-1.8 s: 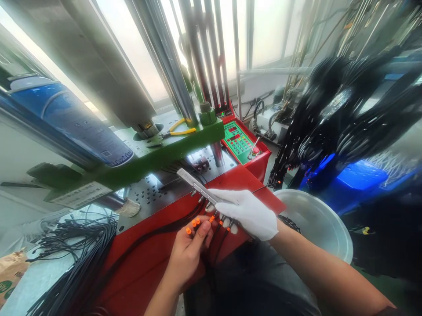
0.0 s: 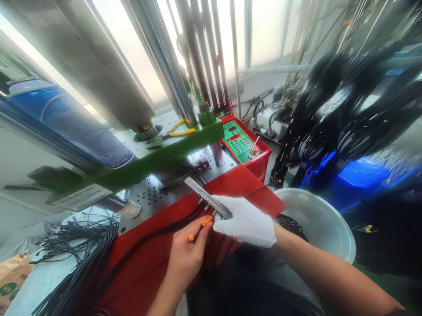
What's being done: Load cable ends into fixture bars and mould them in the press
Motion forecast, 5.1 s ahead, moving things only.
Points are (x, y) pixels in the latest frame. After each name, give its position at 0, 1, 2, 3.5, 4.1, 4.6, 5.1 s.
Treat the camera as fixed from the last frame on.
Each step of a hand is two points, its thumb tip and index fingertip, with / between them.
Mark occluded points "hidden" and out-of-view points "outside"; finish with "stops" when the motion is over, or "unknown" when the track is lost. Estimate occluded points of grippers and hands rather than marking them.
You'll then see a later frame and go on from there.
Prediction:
metal fixture bar: (210, 198) (213, 199) (208, 207) (213, 202) (216, 199) (231, 184) (228, 193)
black cables with orange tips: (207, 239) (205, 239) (209, 246) (211, 243) (218, 240) (233, 222) (236, 219)
black cables with moulded plugs: (188, 216) (188, 216) (188, 216) (188, 216) (188, 216) (188, 216) (158, 176)
left hand: (209, 228)/(213, 218) (194, 218)/(202, 218) (211, 227)/(211, 240) (203, 225)/(208, 216) (211, 213)/(213, 206) (184, 180)/(182, 182) (174, 165)/(178, 166)
right hand: (218, 226)/(215, 220) (216, 226)/(213, 214) (215, 231)/(204, 212) (220, 231)/(209, 216) (220, 221)/(211, 203) (235, 190)/(237, 193) (217, 188)/(221, 188)

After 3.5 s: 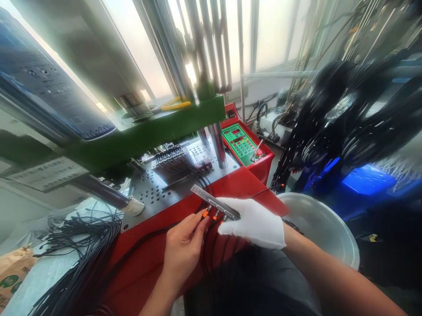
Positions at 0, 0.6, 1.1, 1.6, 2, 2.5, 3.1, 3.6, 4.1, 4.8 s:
metal fixture bar: (216, 203) (218, 200) (233, 186) (228, 194) (234, 194) stops
metal fixture bar: (168, 154) (168, 154) (168, 154) (168, 154) (171, 165) (160, 186) (188, 206) (199, 194) (206, 195) (219, 203)
black cables with orange tips: (212, 244) (219, 242) (234, 225) (237, 222) stops
black cables with moulded plugs: (194, 174) (194, 174) (194, 174) (174, 175) (161, 192) (172, 232) (208, 247) (228, 231) (226, 231) (236, 240)
left hand: (206, 224)/(211, 216) (214, 213)/(216, 207) (188, 180)/(186, 181) (179, 165)/(183, 166) (155, 177)/(160, 179) unknown
right hand: (223, 231)/(213, 215) (223, 222)/(214, 203) (237, 192)/(239, 195) (220, 188)/(223, 189) (186, 154)/(186, 164) (183, 159)/(185, 170) (226, 187)/(224, 198) (272, 273)/(296, 278) unknown

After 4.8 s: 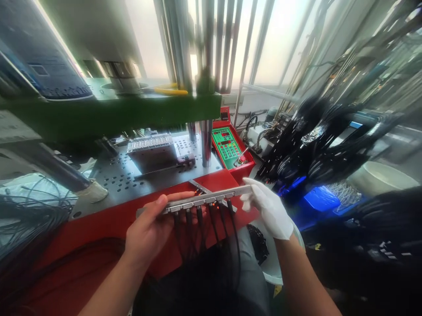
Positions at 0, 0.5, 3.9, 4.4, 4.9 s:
metal fixture bar: (196, 200) (233, 214) (299, 263) (299, 263) (247, 212)
black cables with moulded plugs: (208, 237) (238, 249) (257, 258) (259, 255) (246, 250)
left hand: (169, 198)/(188, 193) (213, 207)/(226, 209) unknown
right hand: (256, 187)/(245, 183) (273, 207)/(260, 209) (309, 210)/(302, 236) (310, 211)/(302, 235) (286, 218)/(272, 221)

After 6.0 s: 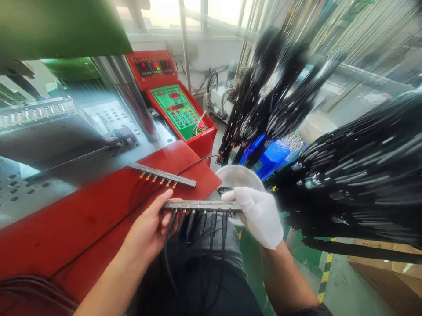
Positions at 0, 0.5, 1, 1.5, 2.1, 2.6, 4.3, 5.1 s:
metal fixture bar: (201, 205) (200, 204) (228, 188) (238, 194) (233, 193) (243, 188) (230, 139) (224, 181)
black cables with moulded plugs: (196, 246) (192, 242) (223, 226) (231, 223) (228, 220) (220, 222) hidden (204, 231)
left hand: (173, 192)/(168, 217) (173, 193)/(162, 221) (204, 174)/(209, 190) (238, 221)/(233, 226) (236, 219)/(228, 221) (232, 231)/(232, 225) unknown
right hand: (234, 190)/(223, 201) (230, 189)/(220, 199) (261, 189)/(256, 192) (268, 195)/(266, 202) (264, 199)/(254, 194) (243, 205)/(238, 216) (231, 143)/(227, 166) (217, 170)/(212, 182)

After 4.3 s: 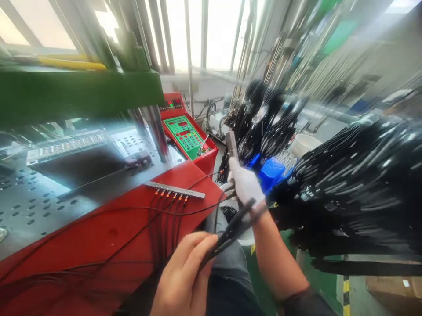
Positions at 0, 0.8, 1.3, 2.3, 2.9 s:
metal fixture bar: (233, 158) (230, 191) (227, 197) stops
black cables with moulded plugs: hidden (217, 233) (228, 236) (225, 235) (224, 234)
right hand: (234, 161)/(232, 179) (225, 182)/(221, 193) (223, 189)/(220, 201) (226, 192)/(218, 194) (224, 190)/(217, 197)

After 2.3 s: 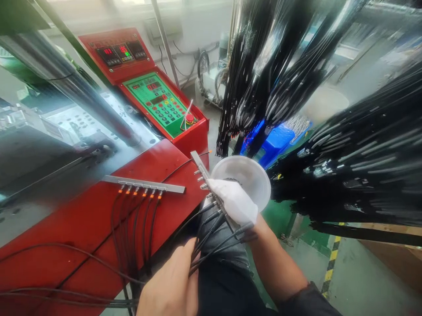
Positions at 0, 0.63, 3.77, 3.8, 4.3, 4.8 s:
metal fixture bar: (214, 191) (212, 195) hidden hidden outside (141, 146)

